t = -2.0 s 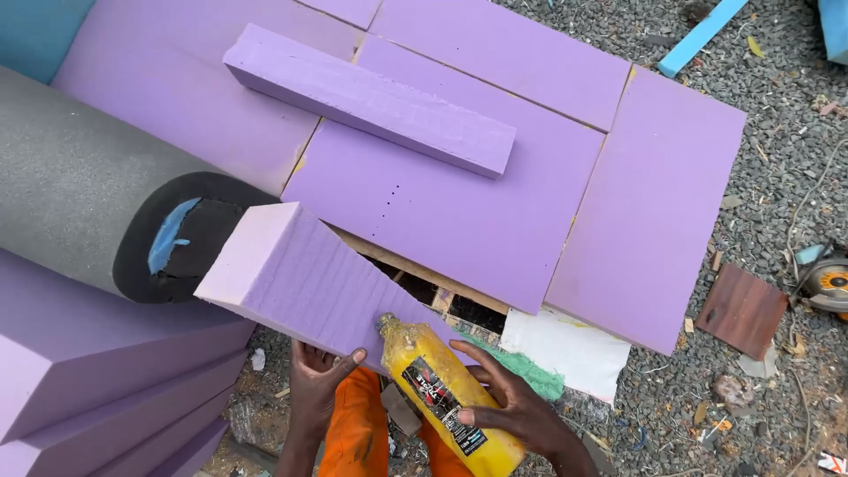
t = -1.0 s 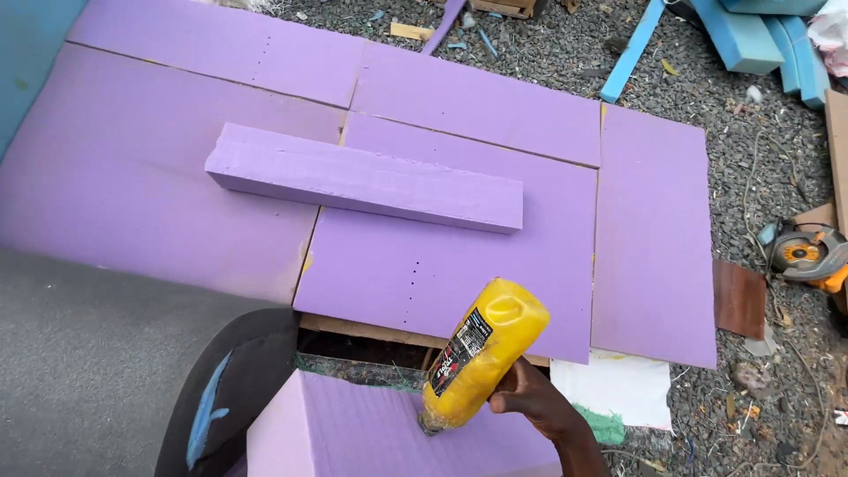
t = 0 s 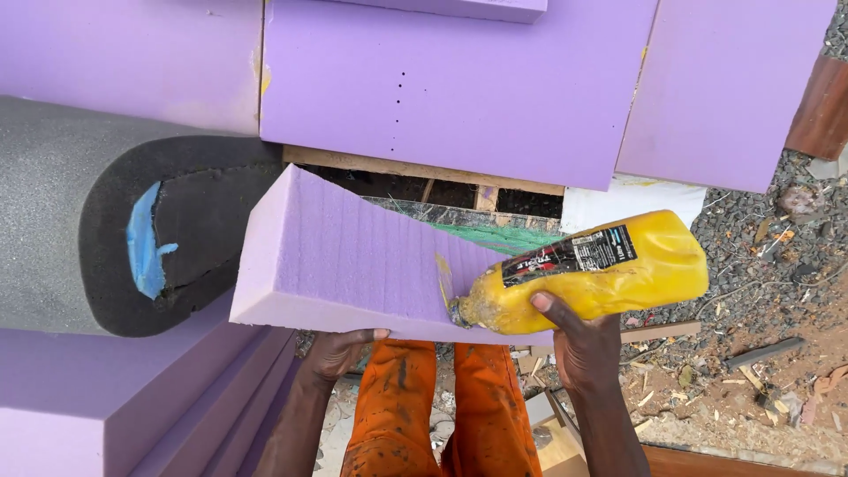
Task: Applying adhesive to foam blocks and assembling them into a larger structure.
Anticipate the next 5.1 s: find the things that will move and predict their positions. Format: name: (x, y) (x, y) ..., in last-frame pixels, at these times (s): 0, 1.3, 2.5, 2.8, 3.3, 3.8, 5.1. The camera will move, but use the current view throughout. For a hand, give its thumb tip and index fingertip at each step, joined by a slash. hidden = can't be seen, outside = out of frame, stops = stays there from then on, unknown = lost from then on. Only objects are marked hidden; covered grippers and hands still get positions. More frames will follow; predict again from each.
long purple foam block: (384, 265) hidden outside outside outside hidden hidden

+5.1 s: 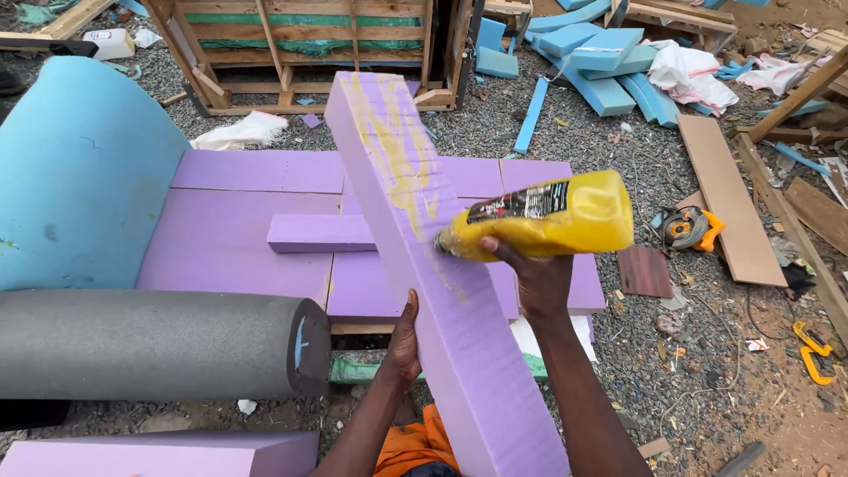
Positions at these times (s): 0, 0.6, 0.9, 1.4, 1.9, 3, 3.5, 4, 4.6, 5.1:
long purple foam block: (440, 278) (418, 261) (422, 257) (435, 249) (408, 266) (383, 273) (369, 274) (392, 267) (400, 262) (387, 256)
yellow glue bottle: (541, 220) (526, 220) (536, 193) (570, 165) (555, 309) (556, 339) (578, 356) (542, 287) (550, 266) (568, 334)
left hand: (418, 287)/(439, 291) (405, 276)/(409, 288) (405, 278)/(406, 291) (417, 282)/(416, 295) (393, 284)/(403, 291) (374, 273)/(383, 279) (359, 272)/(372, 288) (379, 271)/(388, 288) (387, 270)/(395, 284) (377, 274)/(383, 270)
right hand: (481, 244)/(519, 216) (475, 259)/(514, 222) (484, 217)/(527, 190) (512, 181)/(557, 162) (522, 318)/(550, 285) (512, 362)/(539, 334) (529, 371)/(554, 350) (507, 303)/(536, 288) (508, 284)/(536, 261) (530, 356)/(559, 326)

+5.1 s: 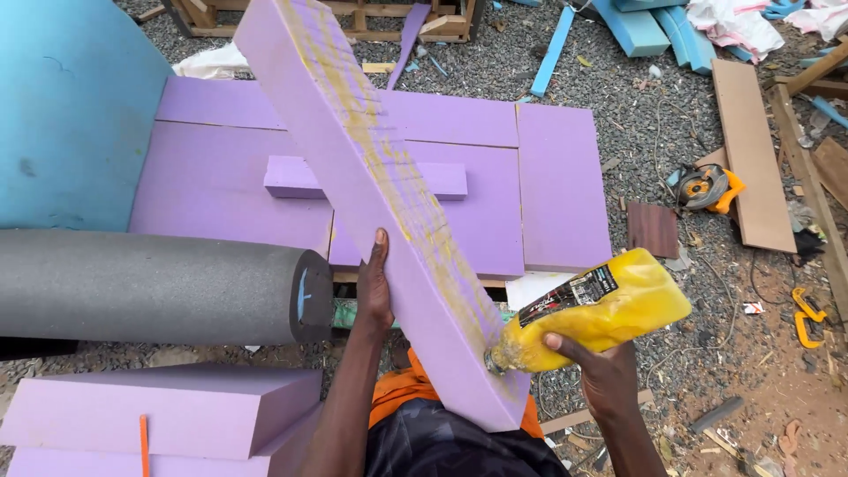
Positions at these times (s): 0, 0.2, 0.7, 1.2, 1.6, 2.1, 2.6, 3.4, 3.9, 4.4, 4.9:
long purple foam block: (395, 212) (432, 215) (358, 225) (317, 190) (307, 211) (400, 209) (428, 214) stops
yellow glue bottle: (590, 311) (584, 222) (598, 299) (607, 322) (579, 300) (554, 328) (524, 329) (521, 313) (474, 311) (473, 307) (426, 305)
left hand: (386, 237)/(391, 229) (428, 224)/(423, 230) (353, 227)/(374, 244) (337, 222)/(361, 240) (337, 241)/(349, 243) (416, 232)/(412, 226) (437, 274)/(434, 266) (430, 265)/(427, 256) (439, 262)/(432, 256) stops
right hand: (547, 333)/(578, 301) (532, 243)/(565, 218) (561, 317)/(587, 301) (557, 331)/(582, 314) (548, 303)/(576, 301) (551, 321)/(550, 322) (515, 316)/(524, 322) (520, 300)/(519, 311) (473, 296)/(475, 309) (474, 294)/(472, 308) (425, 291)/(423, 306)

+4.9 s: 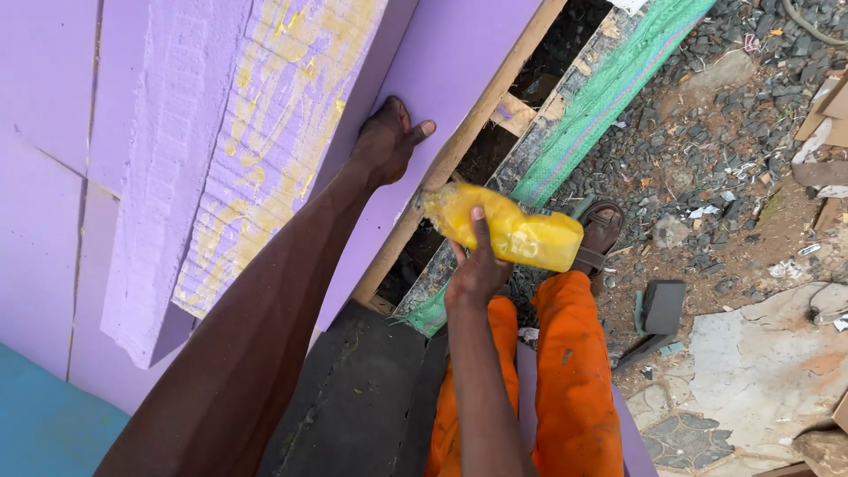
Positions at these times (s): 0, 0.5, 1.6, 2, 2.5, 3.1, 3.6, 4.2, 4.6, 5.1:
yellow glue bottle: (501, 228) (473, 260) (683, 25) (691, 24) (677, 25) (580, 127) (570, 157) (490, 326) (461, 363) (417, 360)
left hand: (437, 128)/(411, 138) (435, 127)/(411, 136) (429, 130)/(404, 139) (426, 132)/(403, 142) (430, 132)/(408, 142) (438, 134)/(413, 143) (441, 133)/(419, 142) (414, 336)/(492, 316) (441, 383)/(447, 332) (482, 428)/(472, 399)
right hand: (471, 222)/(498, 227) (446, 245)/(476, 252) outside/(684, 27) outside/(678, 30) outside/(664, 30) (548, 106)/(580, 132) (554, 127)/(565, 150) (483, 338)/(457, 288) (463, 340)/(456, 281) (388, 368)/(411, 336)

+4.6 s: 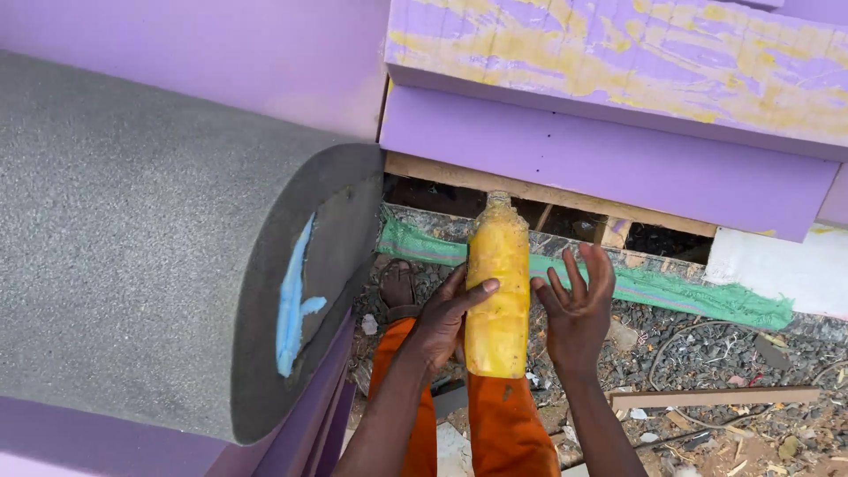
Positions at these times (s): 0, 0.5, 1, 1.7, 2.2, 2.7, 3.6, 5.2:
yellow glue bottle: (498, 289) (408, 239) (407, 231) (401, 231) (428, 233) (448, 251) (489, 251) (631, 267)
left hand: (497, 284)/(487, 257) (425, 339)/(394, 310) (422, 469)/(383, 432) (425, 464)/(388, 437) (421, 458)/(385, 435) (416, 454)/(379, 433) (418, 438)/(387, 420) (280, 234)/(253, 183)
right hand: (538, 280)/(581, 247) (398, 215)/(420, 220) (394, 214)/(428, 213) (388, 208)/(422, 210) (420, 208)/(445, 216) (434, 225)/(463, 226) (464, 226)/(495, 235) (614, 241)/(626, 251)

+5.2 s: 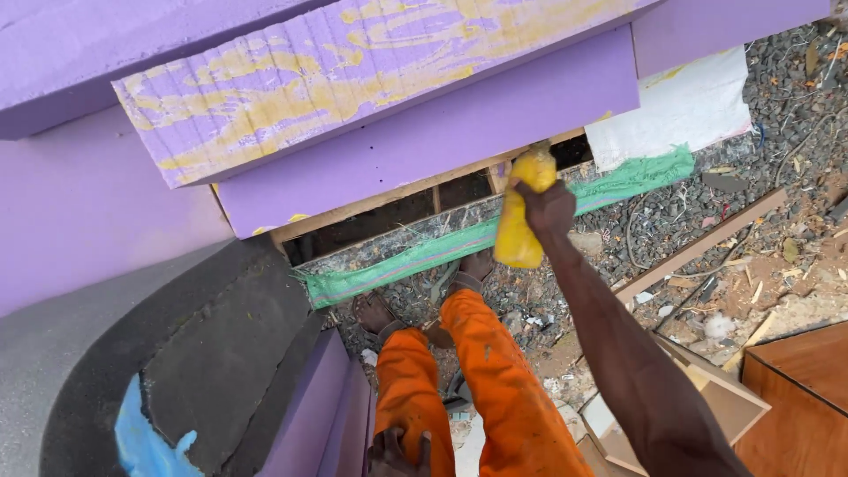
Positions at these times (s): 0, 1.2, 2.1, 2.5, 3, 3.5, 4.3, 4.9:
long purple foam block: (378, 73) (378, 73) (576, 233) (454, 232) (448, 215) (443, 214) (429, 214) (427, 205)
yellow glue bottle: (525, 208) (674, 94) (685, 118) stops
left hand: (214, 354)/(167, 328) (363, 331)/(352, 326) (357, 354)/(323, 349) (335, 302)/(284, 316) (321, 282)/(265, 299) (318, 283)/(265, 303) (310, 266)/(306, 274) (267, 255)/(294, 249)
right hand: (501, 193)/(521, 192) (645, 89)/(669, 60) (794, 170)/(794, 142) (648, 165)/(659, 158) (635, 151)/(644, 146) (627, 141)/(634, 141) (343, 234)/(368, 252) (358, 228)/(373, 244)

